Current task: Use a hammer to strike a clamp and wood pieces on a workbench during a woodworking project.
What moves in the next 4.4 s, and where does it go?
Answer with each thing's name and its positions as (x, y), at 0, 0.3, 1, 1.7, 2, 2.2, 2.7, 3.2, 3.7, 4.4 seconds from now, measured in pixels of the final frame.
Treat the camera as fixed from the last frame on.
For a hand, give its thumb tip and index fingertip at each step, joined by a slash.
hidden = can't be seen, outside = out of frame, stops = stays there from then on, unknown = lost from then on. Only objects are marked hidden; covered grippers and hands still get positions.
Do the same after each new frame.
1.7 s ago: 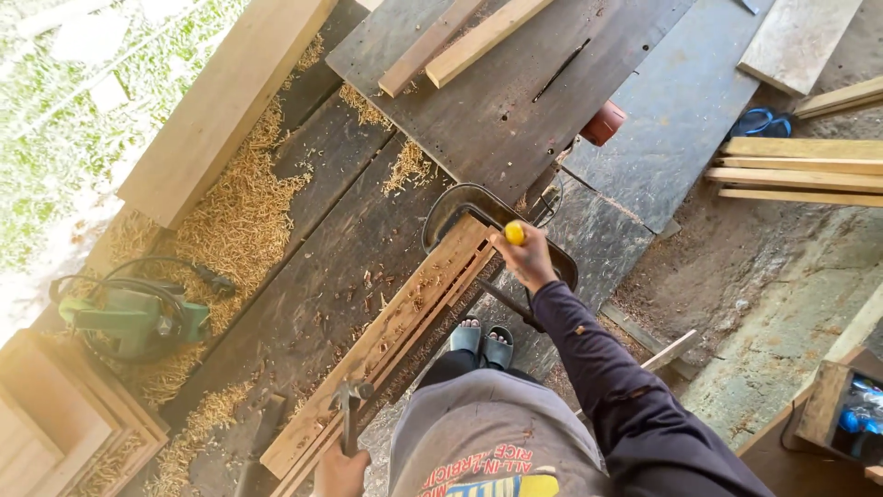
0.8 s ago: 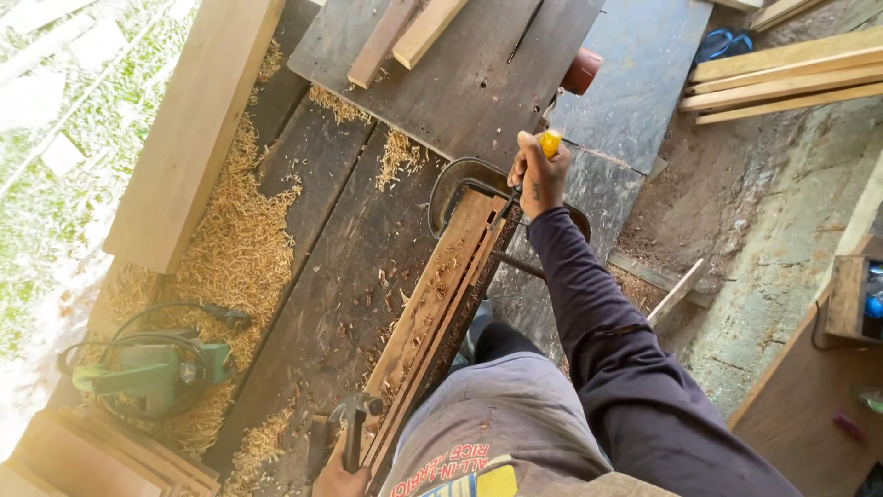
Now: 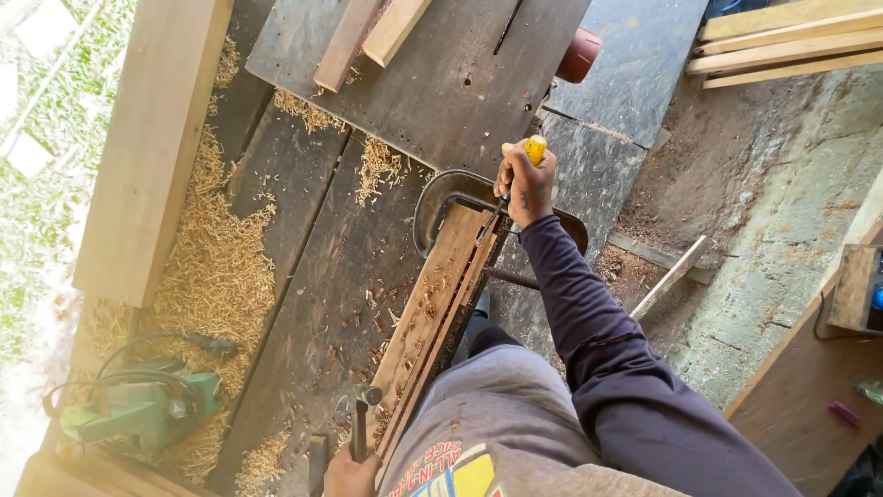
claw hammer: (359, 429) (367, 416) (501, 119) (498, 163) (511, 148) (503, 173) (477, 200) (351, 361) (371, 395) (462, 211)
yellow-handled chisel: (515, 179) (528, 181) (529, 190) (528, 192) (527, 195) (531, 194) (520, 209) (524, 194) (536, 194) (532, 189)
left hand: (375, 456)/(364, 444) (379, 440)/(373, 433) (484, 157)/(472, 151) (471, 191)/(463, 185) (486, 176)/(475, 170) (470, 196)/(469, 192) (457, 221)/(450, 224) (364, 391)/(358, 385) (378, 424)/(368, 420) (452, 236)/(436, 235)
right hand: (510, 146)/(515, 161) (522, 144)/(527, 160) (512, 168)/(516, 179) (508, 174)/(510, 186) (511, 173)/(514, 184) (513, 176)/(514, 185) (509, 190)/(507, 192) (508, 178)/(519, 193) (526, 168)/(534, 181) (513, 167)/(518, 180)

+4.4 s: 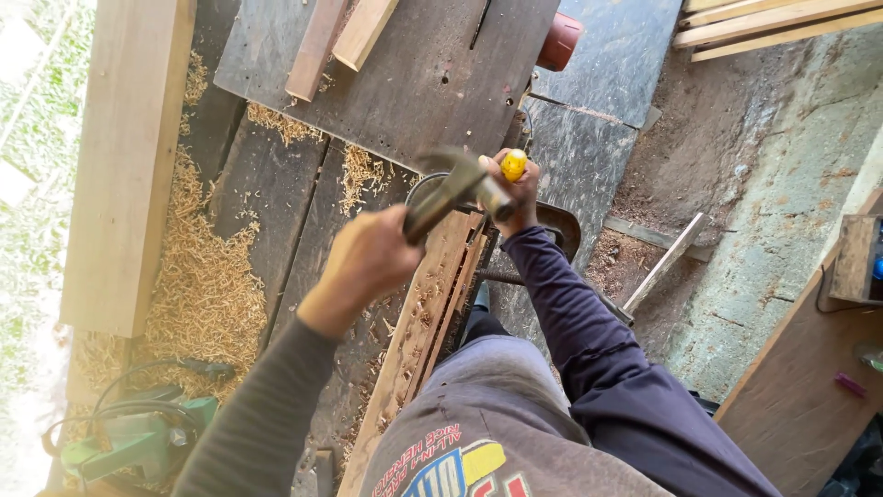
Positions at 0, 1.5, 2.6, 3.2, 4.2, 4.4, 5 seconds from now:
claw hammer: (432, 210) (483, 163) (487, 133) (478, 152) (334, 371) (339, 397) (356, 391)
yellow-handled chisel: (506, 179) (512, 187) (510, 185) (508, 185) (490, 196) (512, 182) (513, 190)
left hand: (422, 236)/(407, 236) (448, 192)/(448, 184) (456, 168)/(453, 159) (447, 182)/(447, 177) (344, 400)/(338, 402) (352, 423)/(347, 430) (366, 419)/(361, 421)
right hand: (485, 158)/(492, 172) (493, 171)/(495, 180) (490, 164)/(496, 177) (494, 167)/(494, 175) (463, 205)/(474, 214) (502, 160)/(516, 175) (501, 162)/(513, 177)

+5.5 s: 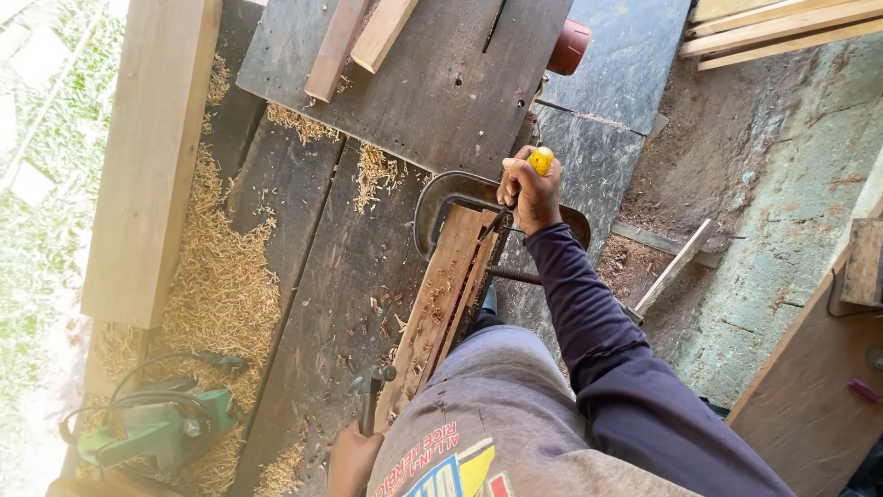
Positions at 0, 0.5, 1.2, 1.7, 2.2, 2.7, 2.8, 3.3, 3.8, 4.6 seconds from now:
claw hammer: (368, 407) (374, 377) (456, 196) (487, 150) (492, 174) (479, 168) (477, 163) (482, 170) stops
left hand: (378, 436)/(373, 432) (379, 407)/(371, 404) (437, 225)/(428, 225) (461, 178)/(452, 177) (460, 199)/(459, 197) (447, 199)/(447, 193) (445, 188)/(447, 184) (450, 193)/(447, 188) (452, 187)/(451, 180) (454, 194)/(451, 193)
right hand: (509, 159)/(520, 176) (499, 159)/(505, 173) (502, 171)/(503, 175) (495, 175)/(497, 185) (496, 175)/(498, 188) (490, 175)/(489, 172) (488, 175)/(491, 174) (489, 174)/(490, 181) (492, 171)/(496, 183) (494, 178)/(498, 187)

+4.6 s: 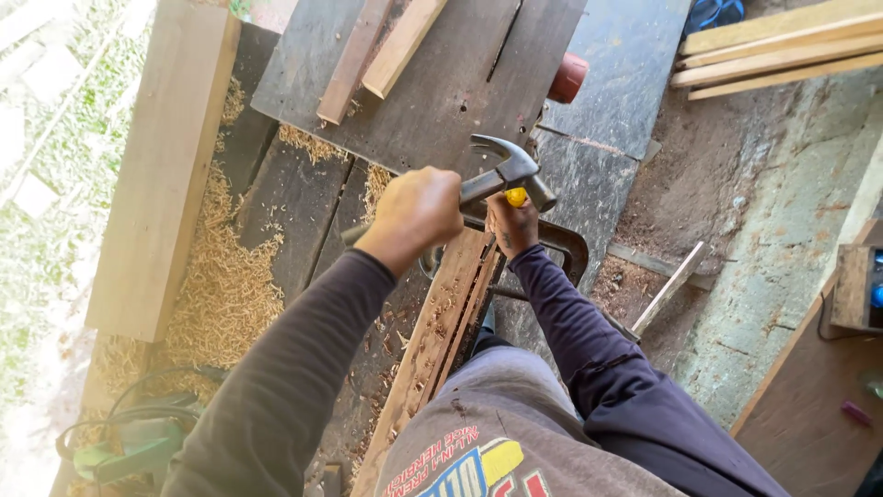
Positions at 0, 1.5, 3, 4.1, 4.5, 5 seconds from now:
claw hammer: (479, 186) (351, 407) (366, 419) (489, 192) (482, 204) (479, 205)
left hand: (450, 211)/(448, 211) (363, 438)/(358, 440) (375, 447)/(370, 445) (463, 215)/(454, 216) (457, 223)/(451, 220) (451, 222)/(445, 221)
right hand: (490, 196)/(493, 205) (509, 172)/(521, 185) (503, 173)/(510, 185) (492, 193)/(496, 202) stops

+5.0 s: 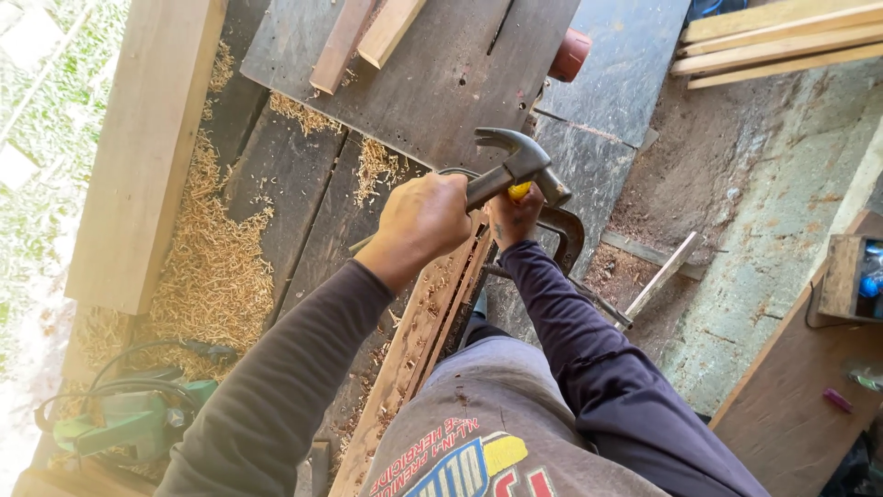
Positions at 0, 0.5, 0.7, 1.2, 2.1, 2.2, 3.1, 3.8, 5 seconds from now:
claw hammer: (487, 184) (488, 177) (500, 134) (487, 163) (468, 213) (443, 242) (356, 375) (366, 393) (363, 398)
yellow-handled chisel: (513, 199) (515, 195) (512, 194) (513, 195) (510, 220) (509, 227) (523, 176) (516, 166) (512, 166)
left hand: (458, 200)/(452, 200) (457, 200)/(455, 199) (472, 171)/(464, 166) (475, 182)/(462, 177) (445, 241)/(440, 240) (425, 274)/(422, 271) (363, 410)/(355, 402) (373, 424)/(361, 423) (368, 427)/(361, 423)
right hand: (495, 178)/(500, 184) (494, 175)/(497, 179) (496, 175)/(500, 183) (497, 177)/(501, 186) (498, 202)/(499, 210) (489, 215)/(489, 214) (513, 146)/(523, 161) (513, 129)/(520, 142) (505, 128)/(522, 124)

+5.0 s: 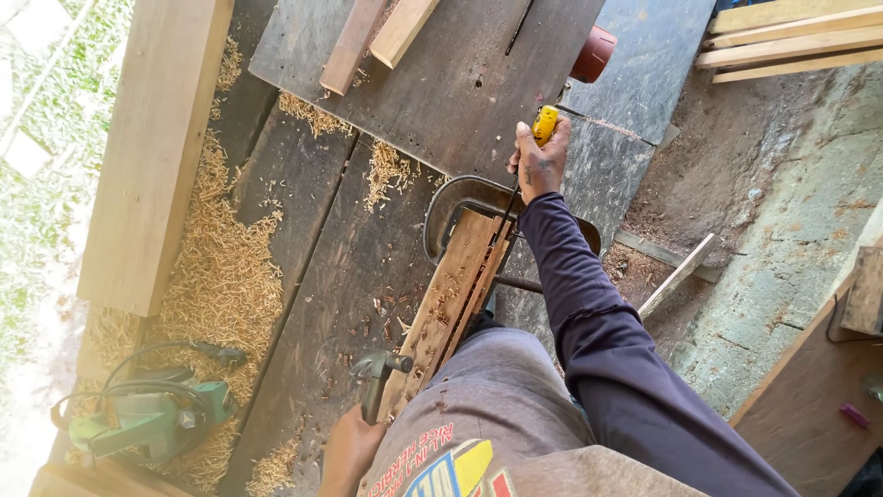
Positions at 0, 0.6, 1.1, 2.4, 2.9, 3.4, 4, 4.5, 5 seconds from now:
claw hammer: (374, 393) (378, 389) (383, 352) (531, 63) (512, 95) (507, 107) (459, 120) (469, 126) (476, 125)
yellow-handled chisel: (528, 163) (526, 160) (526, 161) (528, 168) (524, 173) (525, 181) (529, 169) (529, 172) (525, 175)
left hand: (378, 423)/(372, 417) (383, 419)/(372, 414) (382, 384)/(372, 379) (500, 77)/(506, 72) (486, 93)/(490, 87) (474, 112)/(479, 104) (440, 138)/(440, 130) (448, 144)/(448, 135) (455, 141)/(456, 132)
right hand: (522, 123)/(540, 119) (521, 125)/(539, 116) (522, 122)/(545, 110) (523, 139)/(539, 134) (519, 145)/(538, 138) (514, 154)/(528, 152) (527, 134)/(535, 132) (521, 140)/(534, 133) (518, 142)/(531, 133)

